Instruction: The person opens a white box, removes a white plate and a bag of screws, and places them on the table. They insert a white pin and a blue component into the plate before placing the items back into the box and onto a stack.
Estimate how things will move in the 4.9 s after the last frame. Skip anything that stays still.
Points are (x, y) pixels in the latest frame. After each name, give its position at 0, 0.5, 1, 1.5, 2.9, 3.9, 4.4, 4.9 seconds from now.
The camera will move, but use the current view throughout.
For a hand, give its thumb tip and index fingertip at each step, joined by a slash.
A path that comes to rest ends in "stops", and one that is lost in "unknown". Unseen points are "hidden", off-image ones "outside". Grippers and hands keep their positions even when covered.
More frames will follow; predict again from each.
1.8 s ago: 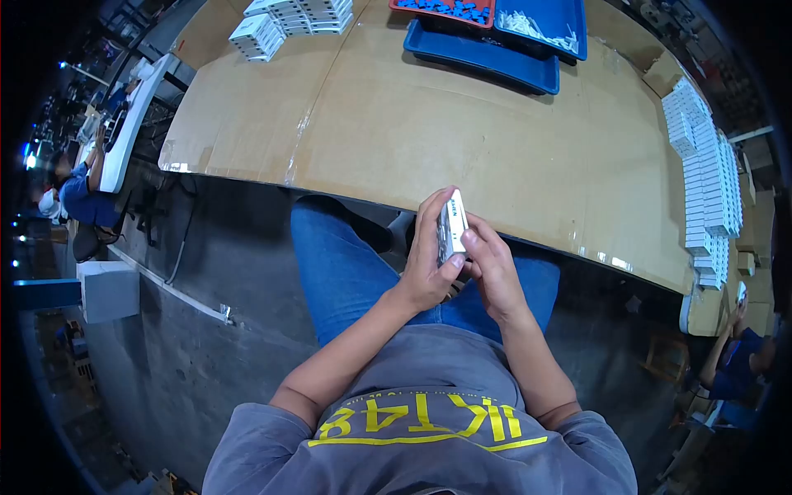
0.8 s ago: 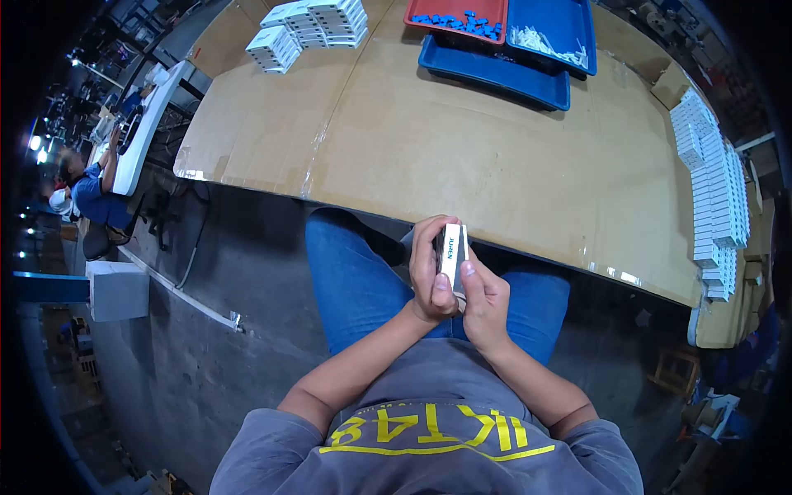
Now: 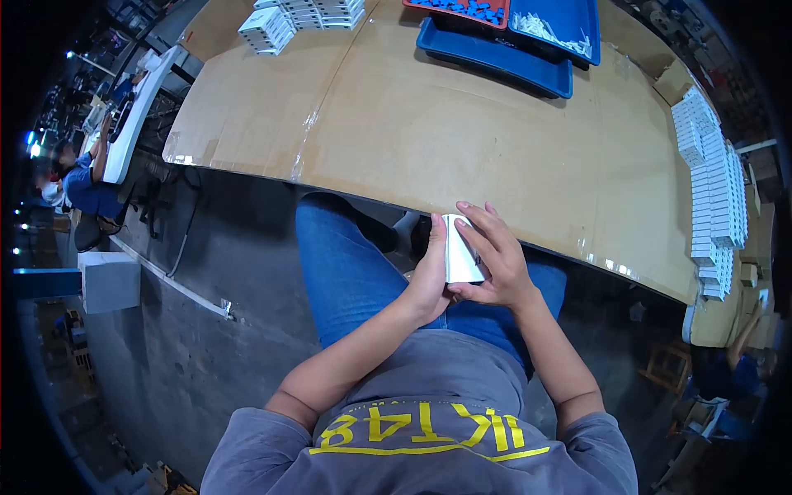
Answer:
white plastic base plate with moulded interior: (447, 247) (468, 225) (426, 211) (428, 212) (436, 217) (435, 226) (449, 220) (431, 221)
smooth white square cover: (464, 251) (481, 224) (443, 221) (445, 223) (448, 225) (446, 234) (444, 231) (443, 227)
left hand: (432, 215)/(476, 220) (443, 220)/(475, 215) (426, 210)/(442, 198) (432, 213)/(450, 207) (419, 230)/(438, 182) (417, 239)/(441, 197) (448, 240)/(447, 188) (426, 252)/(418, 187)
right hand: (447, 288)/(459, 223) (488, 258)/(480, 203) (446, 254)/(450, 217) (454, 247)/(456, 217) (438, 261)/(450, 220) (445, 264)/(452, 227) (449, 256)/(461, 216) (480, 236)/(471, 203)

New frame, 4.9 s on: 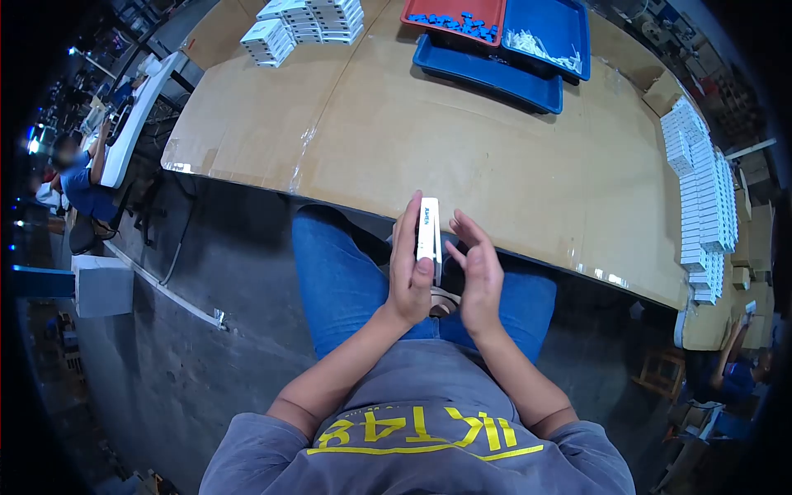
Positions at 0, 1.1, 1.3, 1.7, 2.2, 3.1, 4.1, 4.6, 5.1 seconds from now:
white plastic base plate with moulded interior: (427, 233) (434, 255) (441, 238) (437, 258) (461, 239) (424, 232) (453, 241) (432, 232) (430, 242)
smooth white square cover: (438, 238) (448, 247) (455, 239) (452, 262) (474, 237) (439, 240) (462, 243) (443, 239) (446, 244)
left hand: (422, 261)/(414, 200) (423, 278)/(435, 217) (448, 276)/(426, 202) (426, 229)/(461, 235) (445, 238)/(471, 238) (425, 231)/(448, 241) (450, 262)/(434, 200) (422, 238)/(432, 200) (422, 242)/(432, 206)
right hand: (473, 246)/(464, 216) (447, 256)/(447, 225) (460, 248)/(449, 226) (439, 295)/(447, 240) (469, 267)/(474, 218) (447, 262)/(448, 235) (458, 247)/(462, 223) (435, 268)/(450, 230) (446, 265)/(448, 232)

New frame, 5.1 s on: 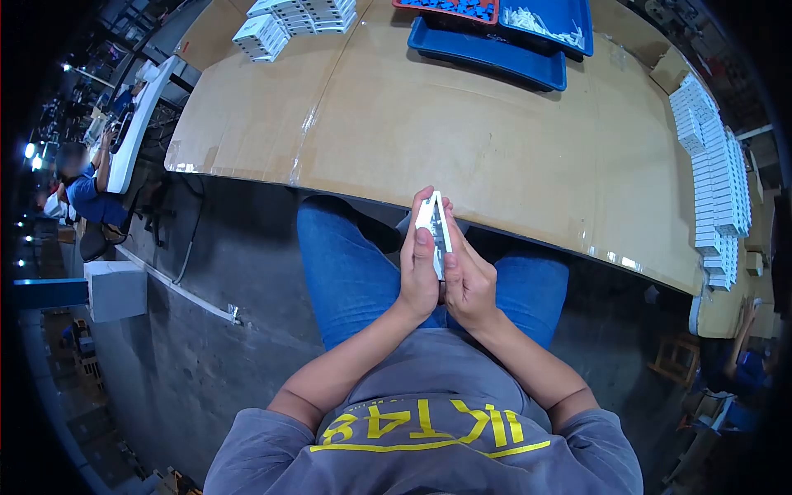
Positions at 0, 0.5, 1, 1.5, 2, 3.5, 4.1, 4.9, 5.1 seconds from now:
white plastic base plate with moulded interior: (428, 228) (434, 227) (427, 246) (423, 222) (434, 249) (425, 221) (440, 230) (429, 217) (428, 219)
smooth white square cover: (445, 229) (442, 233) (439, 237) (436, 222) (451, 253) (438, 226) (450, 230) (441, 224) (439, 226)
left hand: (418, 228)/(430, 190) (446, 252)/(417, 183) (421, 266)/(423, 205) (431, 264)/(412, 185) (419, 220)/(461, 224) (423, 217)/(447, 225) (446, 228)/(428, 188) (417, 220)/(429, 181) (417, 225)/(430, 185)
right hand: (446, 251)/(448, 217) (444, 232)/(439, 211) (434, 250)/(433, 221) (455, 230)/(437, 212) (435, 288)/(441, 226) (446, 249)/(449, 222) (469, 223)/(455, 219) (433, 257)/(446, 214) (435, 258)/(445, 218)

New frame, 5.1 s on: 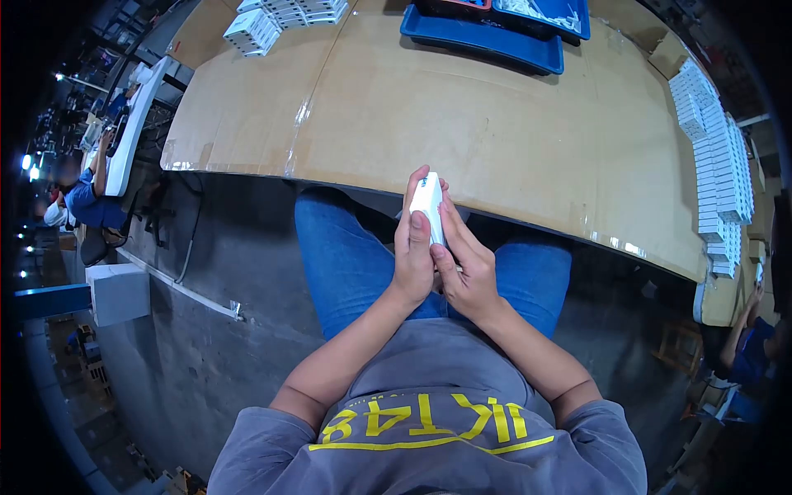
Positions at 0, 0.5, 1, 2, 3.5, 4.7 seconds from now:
white plastic base plate with moulded interior: (424, 205) (421, 219) (439, 218) (436, 217) (417, 201) (433, 206)
left hand: (412, 211)/(426, 171) (408, 220)/(425, 178) (454, 255)/(424, 174) (449, 271)/(415, 172) (419, 203)/(445, 202) (429, 199)/(440, 190)
right hand: (433, 245)/(442, 204) (441, 247)/(445, 208) (448, 219)/(435, 209) (453, 221)/(435, 201) (445, 239)/(445, 204) (465, 213)/(458, 201)

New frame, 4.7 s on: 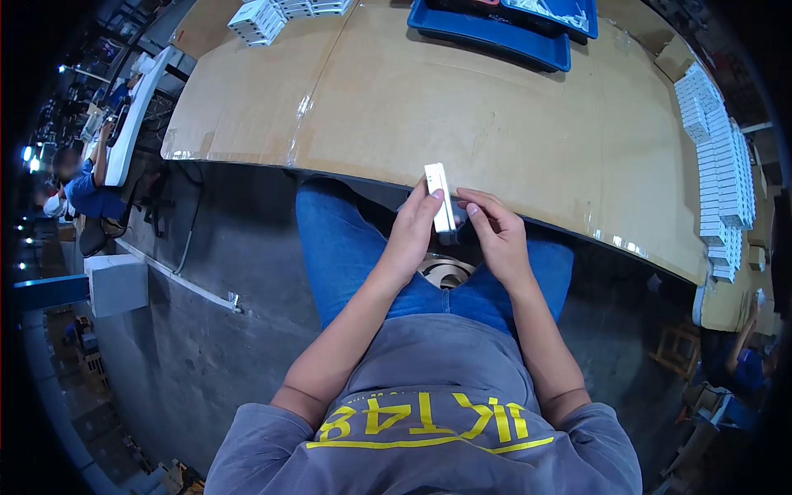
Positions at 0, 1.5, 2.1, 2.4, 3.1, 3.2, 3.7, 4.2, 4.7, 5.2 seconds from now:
white plastic base plate with moulded interior: (438, 198) (434, 199) (424, 222) (420, 226) (419, 218) (428, 224) (444, 226) (440, 156) (446, 153) (447, 103)
smooth white square cover: (448, 198) (444, 205) (434, 214) (439, 214) (438, 221) (448, 229) (462, 227) (497, 142) (498, 157) (501, 110)
left hand: (435, 191)/(445, 182) (438, 225)/(427, 160) (414, 244)/(420, 180) (405, 244)/(421, 184) (405, 190)/(446, 189) (416, 197)/(459, 201) (428, 197)/(469, 205) (419, 146)/(431, 123) (442, 183)/(446, 160) (453, 126)/(452, 110)
right hand: (471, 206)/(463, 194) (458, 217)/(456, 182) (427, 234)/(433, 198) (432, 235)/(433, 202) (427, 259)/(437, 193) (435, 265)/(440, 201) (451, 253)/(465, 190) (508, 156)/(512, 148) (500, 184)/(499, 168) (495, 138)/(499, 126)

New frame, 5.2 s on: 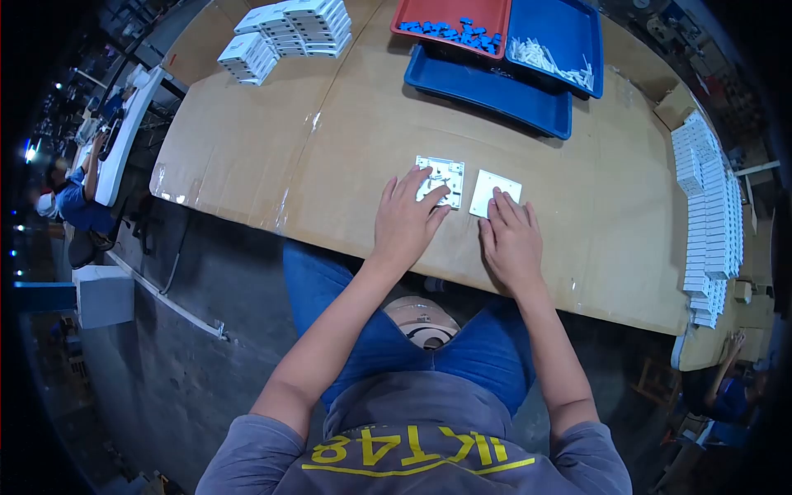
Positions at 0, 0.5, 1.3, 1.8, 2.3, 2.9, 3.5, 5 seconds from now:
small clear bag of screws: hidden hidden (507, 73) (497, 183) (482, 183) (487, 192) (476, 190) (457, 223)
left hand: (444, 210)/(445, 192) (450, 211)/(449, 179) (440, 208)/(438, 180) (486, 165)/(490, 169) (469, 156)/(469, 161) (479, 211)/(476, 198) (470, 207)/(469, 205) (474, 239)/(475, 202)
right hand: (485, 222)/(491, 207) (504, 200)/(506, 188) (496, 80)/(509, 76) (510, 180)/(506, 166) (500, 192)/(492, 192) (492, 198)/(488, 200) (489, 201)/(489, 200) (480, 222)/(473, 226)

